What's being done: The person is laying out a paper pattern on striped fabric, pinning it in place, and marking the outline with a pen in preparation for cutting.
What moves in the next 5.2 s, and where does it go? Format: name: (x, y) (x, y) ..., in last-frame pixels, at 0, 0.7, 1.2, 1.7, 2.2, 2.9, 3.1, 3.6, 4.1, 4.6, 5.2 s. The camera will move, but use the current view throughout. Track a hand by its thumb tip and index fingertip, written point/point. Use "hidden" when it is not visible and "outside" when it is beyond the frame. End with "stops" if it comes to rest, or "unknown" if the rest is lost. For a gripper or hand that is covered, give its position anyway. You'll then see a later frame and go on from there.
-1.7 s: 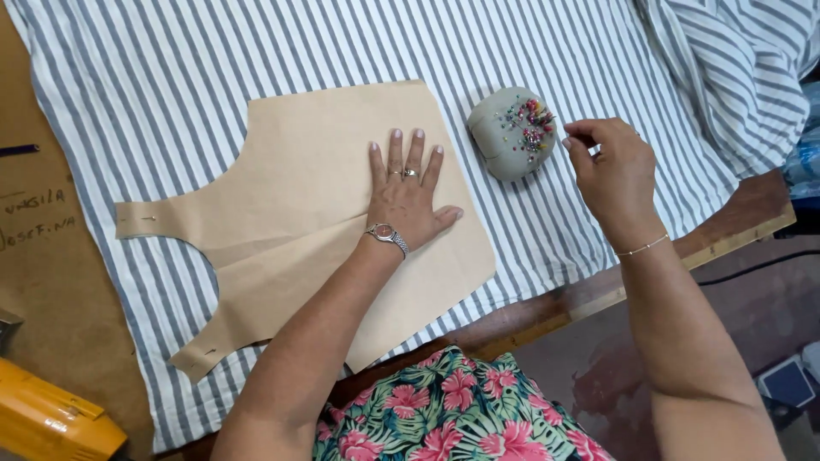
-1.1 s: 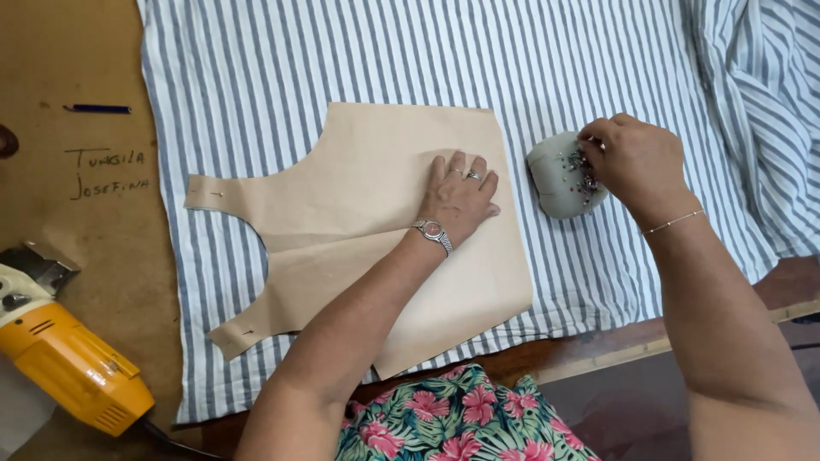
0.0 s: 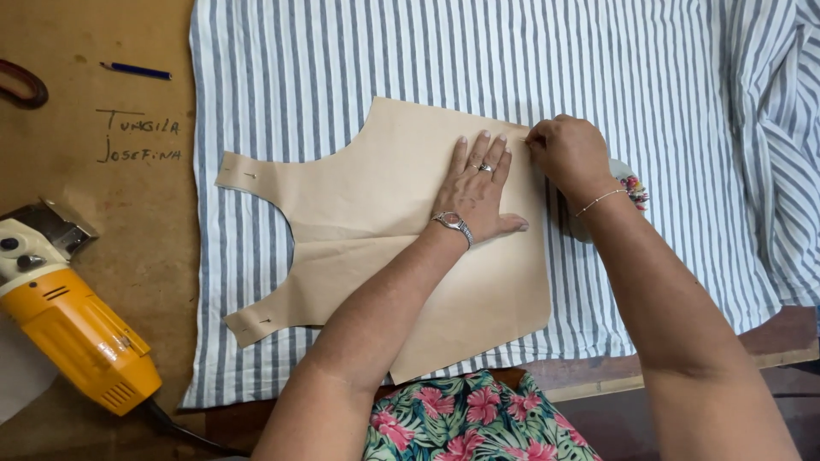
sewing pin: hidden hidden hidden hidden (420, 121) (400, 118) (398, 121) (397, 120) (402, 113) (403, 124) (403, 124)
left hand: (527, 227)/(506, 152) (524, 225)/(512, 154) (523, 216)/(515, 153) (451, 206)/(437, 153) (444, 211)/(401, 138) (442, 216)/(393, 137) (441, 214)/(394, 138) (440, 208)/(396, 137) (442, 206)/(402, 137) (485, 321)/(484, 256) (486, 403)/(507, 345)
right hand: (538, 143)/(534, 139) (529, 145)/(526, 139) (679, 164)/(678, 156) (624, 180)/(623, 180) (436, 126)/(441, 121) (412, 121)/(410, 117) (409, 126)/(408, 115) (406, 123)/(404, 119) (413, 127)/(409, 115) (642, 233)/(642, 223) (637, 216)/(639, 211)

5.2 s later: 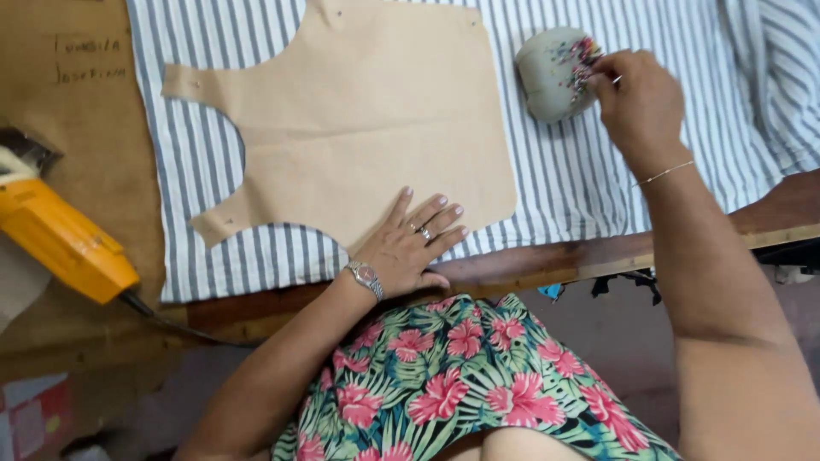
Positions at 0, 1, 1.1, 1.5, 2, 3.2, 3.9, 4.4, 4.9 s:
sewing pin: hidden hidden (600, 70) (506, 196) (506, 202) (502, 202) (496, 207) stops
left hand: (451, 286)/(467, 228) (495, 267)/(486, 216) (495, 268)/(485, 220) (495, 265)/(477, 227) (496, 268)/(477, 229) (495, 267)/(482, 226) (433, 298)/(415, 232) (396, 308)/(377, 265) (395, 303)/(374, 268)
right hand: (596, 77)/(598, 73) (602, 77)/(619, 93) (598, 81)/(613, 90) (506, 196)/(512, 199) (512, 200)/(521, 198) (504, 205)/(508, 202) (553, 201)/(562, 182) (596, 70)/(597, 58) (576, 70)/(572, 77)

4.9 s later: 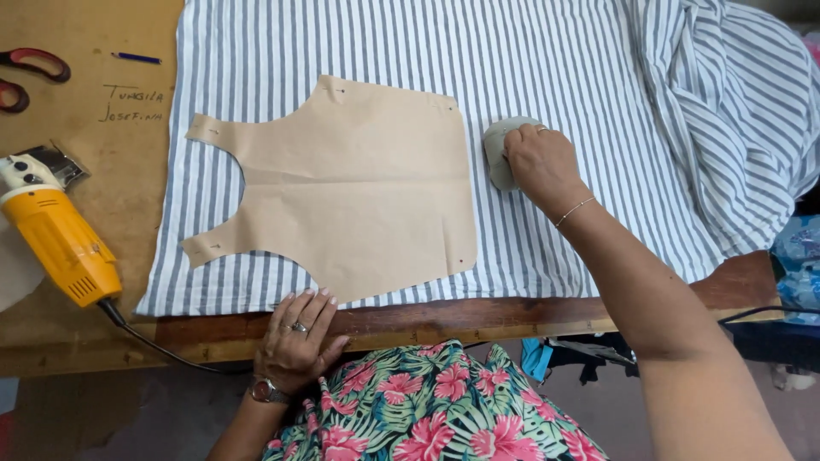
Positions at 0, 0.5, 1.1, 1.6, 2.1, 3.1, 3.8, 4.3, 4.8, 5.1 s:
sewing pin: hidden (375, 251) (347, 301) (353, 295) (350, 290) hidden (349, 293) stops
sewing pin: (215, 246) (215, 246) (215, 246) (215, 246) (215, 246) (210, 243) (263, 225) (196, 244) stops
left hand: (349, 335)/(334, 300) (340, 340)/(326, 302) (322, 337)/(315, 305) (319, 337)/(316, 304) (320, 336)/(318, 308) (293, 316)/(269, 267) (259, 298)/(229, 251) (188, 251)/(166, 244) (183, 245)/(173, 254) (179, 244)/(167, 250)
right hand: (526, 152)/(522, 157) (388, 252)/(380, 246) (351, 298)/(351, 291) (357, 291)/(357, 289) (354, 293)/(349, 290) (216, 245)/(214, 238) (261, 229)/(262, 223) (201, 250)/(199, 243) (203, 245)/(206, 238) (202, 242)/(202, 235)

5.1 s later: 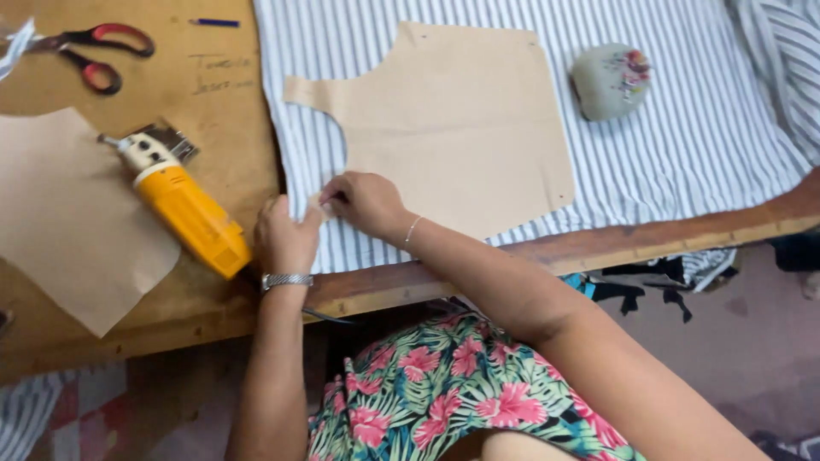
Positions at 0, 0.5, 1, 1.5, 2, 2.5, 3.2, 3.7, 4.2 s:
sewing pin: hidden hidden hidden hidden hidden hidden hidden (598, 64) (568, 94)
left hand: (311, 208)/(298, 216) (316, 206)/(291, 196) (319, 201)/(300, 192) (308, 207)/(287, 191) (388, 236)/(364, 185) (412, 159)/(381, 109) (550, 150)/(539, 97) (551, 153)/(545, 109) (547, 144)/(546, 108)
right hand: (329, 204)/(326, 198) (335, 203)/(335, 201) (333, 200)/(331, 196) (333, 200)/(328, 195) (434, 209)/(422, 194) (643, 132)/(644, 120) (626, 80)/(630, 72) (598, 79)/(602, 80) (567, 110)/(567, 114)

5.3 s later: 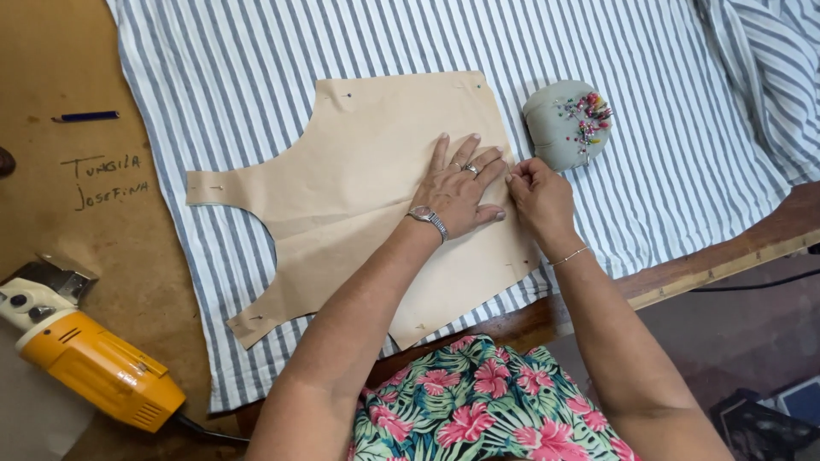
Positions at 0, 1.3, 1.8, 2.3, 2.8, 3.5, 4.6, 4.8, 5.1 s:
striped fabric: (436, 44) (436, 44) (439, 43) (442, 74) (434, 128) (458, 170) (444, 151) (442, 150) (440, 145)
tan paper bodice pattern: (382, 209) (382, 209) (392, 206) (402, 231) (378, 272) (408, 320) (403, 282) stops
gray-green pincushion: (566, 124) (566, 124) (566, 124) (577, 146) (547, 207) (589, 246) (641, 151) (651, 132) (651, 132)
yellow electric fabric cutter: (87, 359) (93, 357) (52, 346) stops
sewing pin: (507, 175) (516, 192) (516, 192) (516, 192) (516, 192) (516, 192) hidden hidden hidden
left hand: (502, 213)/(502, 160) (229, 338)/(174, 310) (232, 336)/(202, 321) (238, 389)/(222, 362) (252, 398)/(206, 377) (319, 447)/(238, 433) (249, 59)/(211, 17) (168, 24)/outside (199, 22)/outside
right hand: (513, 180)/(512, 178) (701, 164)/(742, 156) (694, 179)/(734, 169) (699, 187)/(739, 172) (650, 213)/(675, 200) (703, 254)/(723, 222) outside outside outside

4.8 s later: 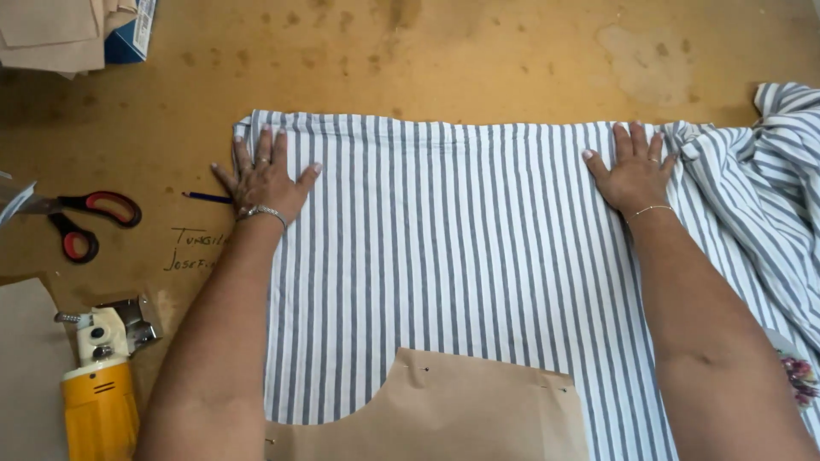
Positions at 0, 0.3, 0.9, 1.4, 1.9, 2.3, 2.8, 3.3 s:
tan paper bodice pattern: (436, 435) (436, 435) (436, 435) (436, 435) (443, 444) outside outside outside
left hand: (317, 163)/(285, 133) (339, 163)/(316, 139) (430, 164)/(411, 124) (404, 194)/(378, 155) (459, 316)/(430, 268) stops
right hand: (590, 148)/(618, 126) (574, 154)/(601, 123) (463, 163)/(472, 127) (506, 178)/(529, 144) (568, 244)/(602, 222) stops

